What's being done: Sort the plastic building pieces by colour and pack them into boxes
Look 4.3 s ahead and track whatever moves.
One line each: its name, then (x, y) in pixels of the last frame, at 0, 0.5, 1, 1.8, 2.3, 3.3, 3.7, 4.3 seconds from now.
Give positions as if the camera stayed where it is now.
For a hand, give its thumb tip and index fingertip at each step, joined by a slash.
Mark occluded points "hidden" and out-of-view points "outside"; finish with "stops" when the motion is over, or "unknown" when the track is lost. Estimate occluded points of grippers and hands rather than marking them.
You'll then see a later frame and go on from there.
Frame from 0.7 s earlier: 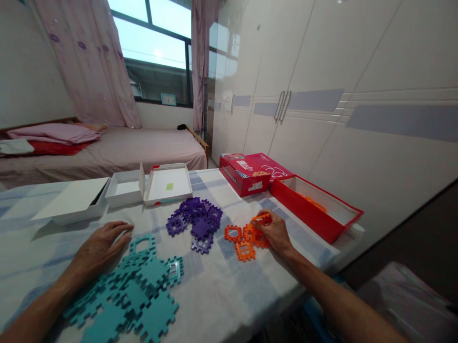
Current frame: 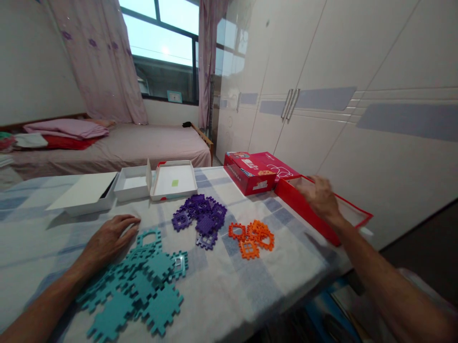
third bunch of orange building pieces: (256, 239) (248, 241) (254, 238) (279, 213) hidden hidden hidden hidden
right hand: (296, 186)/(303, 177) (244, 258)/(243, 227) (250, 251)/(255, 229) (268, 214)/(275, 205) (267, 201)/(265, 195) (318, 190)/(315, 193) unknown

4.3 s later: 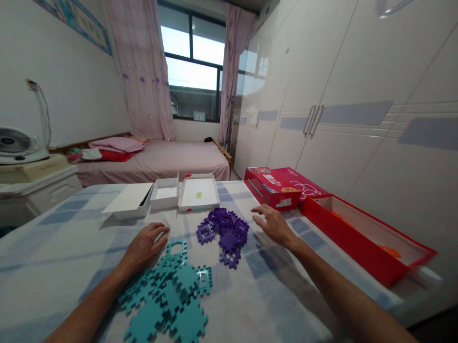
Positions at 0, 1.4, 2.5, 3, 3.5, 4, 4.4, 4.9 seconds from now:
white box lid with red and teal pattern: (198, 192) (397, 180) hidden hidden (351, 228) stops
small open white box: (165, 193) (165, 193) (165, 193) (165, 193) (165, 193) (165, 193) (163, 192) (209, 185)
right hand: (255, 215)/(251, 211) (422, 208)/(407, 215) unknown

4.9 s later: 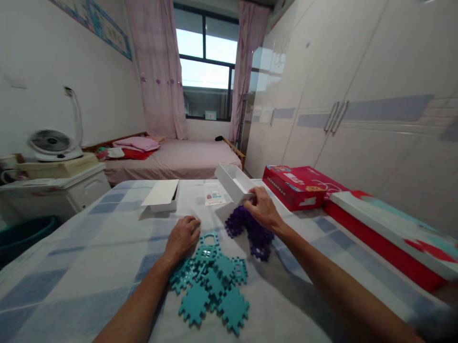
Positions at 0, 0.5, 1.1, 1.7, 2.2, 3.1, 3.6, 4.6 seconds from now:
small open white box: (235, 183) (355, 244) (345, 232) (349, 239) stops
large bunch of purple building pieces: (258, 232) (258, 232) (258, 232) (255, 222) (255, 223) (260, 225) (288, 228) (347, 233)
right hand: (246, 200)/(247, 197) (377, 262)/(389, 275) (329, 231)/(331, 220) (247, 226)/(252, 211) (251, 222)/(258, 213) (258, 217)/(259, 216) unknown

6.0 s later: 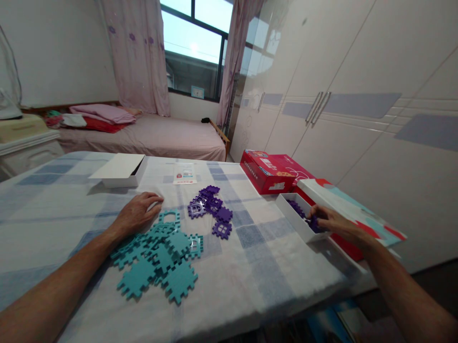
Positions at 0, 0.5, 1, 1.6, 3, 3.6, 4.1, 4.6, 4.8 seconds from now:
large bunch of purple building pieces: (309, 218) (305, 214) (297, 207) (304, 217) stops
second bunch of purple building pieces: (221, 216) (221, 216) (221, 216) (221, 216) (216, 205) (222, 202) (222, 228) stops
right hand: (317, 222)/(311, 216) (311, 211)/(300, 204) (304, 214)/(293, 211) (219, 236)/(219, 208) (221, 195)/(218, 199) (218, 203)/(220, 188) (217, 234)/(213, 220) stops

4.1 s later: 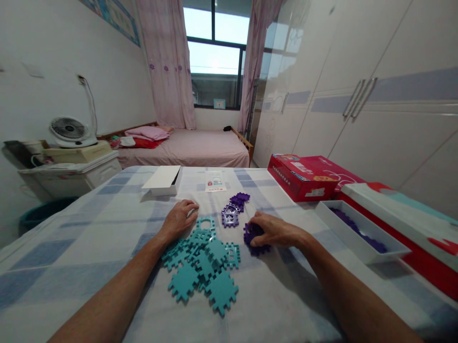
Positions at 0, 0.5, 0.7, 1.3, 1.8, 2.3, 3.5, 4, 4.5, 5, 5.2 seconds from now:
second bunch of purple building pieces: (255, 237) (255, 235) (256, 236) (279, 209) (361, 223) (363, 232) hidden hidden hidden hidden hidden
right hand: (253, 244)/(247, 229) (253, 242)/(247, 228) (254, 243)/(246, 229) (278, 210)/(274, 202) (359, 214)/(353, 208) (363, 228)/(356, 229) (244, 196)/(242, 197) (241, 199)/(243, 201) (239, 198)/(238, 192) (230, 210)/(232, 209) (231, 210)/(231, 201)

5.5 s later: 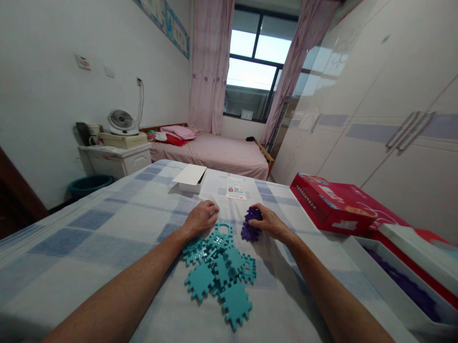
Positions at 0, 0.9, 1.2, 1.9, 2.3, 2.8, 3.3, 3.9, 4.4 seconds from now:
third bunch of purple building pieces: (252, 224) (416, 251) (406, 257) (404, 261) stops
purple window building piece: hidden hidden hidden hidden (384, 245) (403, 239) (381, 257) hidden hidden
right hand: (250, 222)/(248, 210) (395, 239)/(396, 231) (391, 249)/(381, 244) unknown

